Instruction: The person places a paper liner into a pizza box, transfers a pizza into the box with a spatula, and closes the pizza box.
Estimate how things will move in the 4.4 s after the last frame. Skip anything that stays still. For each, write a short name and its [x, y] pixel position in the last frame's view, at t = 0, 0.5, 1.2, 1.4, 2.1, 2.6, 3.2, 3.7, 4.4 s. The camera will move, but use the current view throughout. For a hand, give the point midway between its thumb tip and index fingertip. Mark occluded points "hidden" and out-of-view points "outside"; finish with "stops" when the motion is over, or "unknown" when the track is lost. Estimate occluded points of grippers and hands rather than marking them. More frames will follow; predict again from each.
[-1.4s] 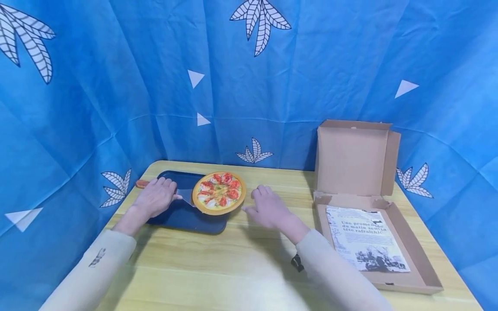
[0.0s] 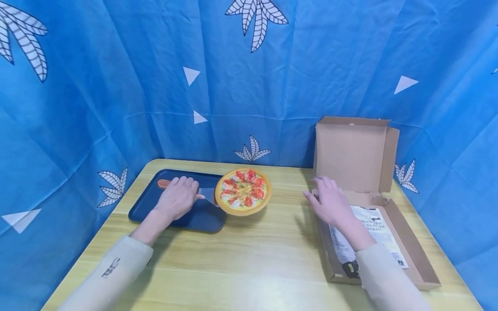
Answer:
round tomato pizza: [244, 191] [252, 193] [266, 193] [270, 195] [281, 196] [290, 198] [301, 201] [314, 203] [332, 207]
metal spatula with wooden handle: [206, 194] [214, 195] [228, 195] [231, 196] [242, 195] [249, 197] [260, 197] [271, 198] [287, 201]
left hand: [193, 195] [201, 196] [214, 195] [218, 196] [227, 195] [237, 196] [247, 196] [258, 196] [275, 199]
right hand: [307, 186] [326, 186] [354, 190] [364, 194] [387, 205] [401, 214] [403, 223] stops

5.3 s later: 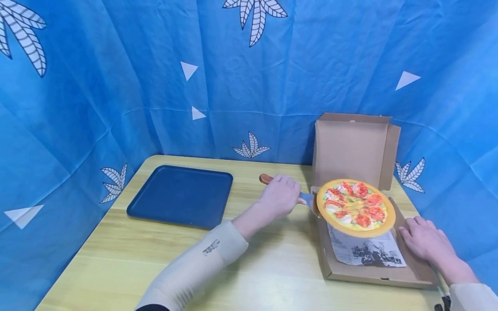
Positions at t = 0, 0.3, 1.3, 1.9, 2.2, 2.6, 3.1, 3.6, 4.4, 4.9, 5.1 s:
round tomato pizza: [356, 207] [362, 210] [371, 224] [368, 229] [367, 230] [365, 231] stops
metal spatula with wooden handle: [307, 199] [314, 202] [328, 210] [330, 215] [329, 216] [329, 217] [331, 217] [332, 214] [329, 215] [323, 214] [321, 213]
left hand: [296, 197] [302, 197] [315, 209] [318, 211] [317, 211] [318, 213] [320, 211] [318, 205] [312, 199] [304, 196] [300, 195]

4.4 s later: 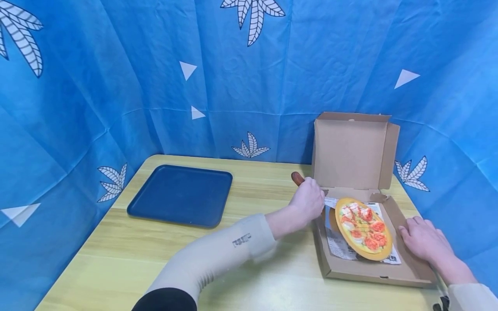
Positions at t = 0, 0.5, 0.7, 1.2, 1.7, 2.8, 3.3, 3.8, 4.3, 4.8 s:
metal spatula with wooden handle: [328, 214] [322, 214] [319, 212] [316, 210] [313, 210] [311, 204] [298, 196] [276, 190] [253, 183] [223, 186]
left hand: [310, 199] [303, 195] [299, 194] [294, 193] [294, 191] [289, 184] [278, 181] [257, 184] [233, 179] [203, 184]

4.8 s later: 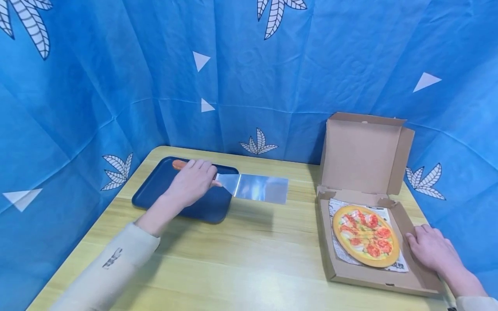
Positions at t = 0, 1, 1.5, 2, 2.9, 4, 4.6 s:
metal spatula with wooden handle: [231, 183] [186, 191] [177, 190] stops
left hand: [210, 180] [167, 186] [158, 185] [160, 186] [170, 185] [198, 179] [227, 178]

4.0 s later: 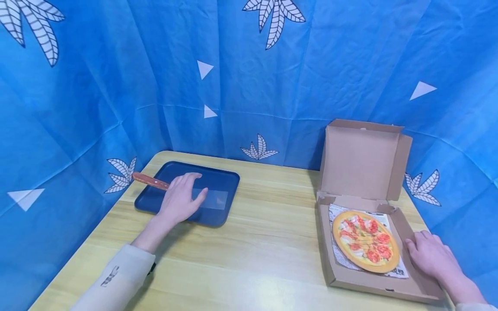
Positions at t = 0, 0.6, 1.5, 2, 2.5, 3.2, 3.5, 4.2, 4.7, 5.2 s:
round tomato pizza: [366, 241] [366, 241] [366, 241] [366, 241] [366, 241] [366, 241] [364, 241] [354, 238] [346, 235] [335, 232]
cardboard pizza box: [359, 203] [359, 203] [359, 203] [359, 203] [359, 203] [358, 204] [356, 203] [348, 200] [341, 198] [331, 196]
left hand: [200, 183] [229, 183] [276, 197] [299, 207] [316, 213] [324, 235] [321, 235] [312, 234] [304, 232] [294, 226]
right hand: [409, 242] [410, 240] [409, 240] [409, 240] [409, 240] [408, 239] [406, 239] [395, 236] [387, 233] [376, 230]

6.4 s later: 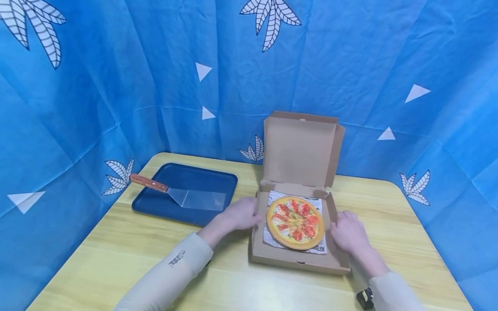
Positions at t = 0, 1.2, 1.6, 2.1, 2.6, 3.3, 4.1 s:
round tomato pizza: [296, 222] [276, 220] stops
cardboard pizza box: [296, 189] [278, 187] stops
left hand: [258, 213] [238, 204] [239, 207] [235, 205] [242, 179] [243, 151] [246, 140]
right hand: [332, 220] [312, 217] [312, 217] [312, 215] [316, 195] [319, 164] [321, 143]

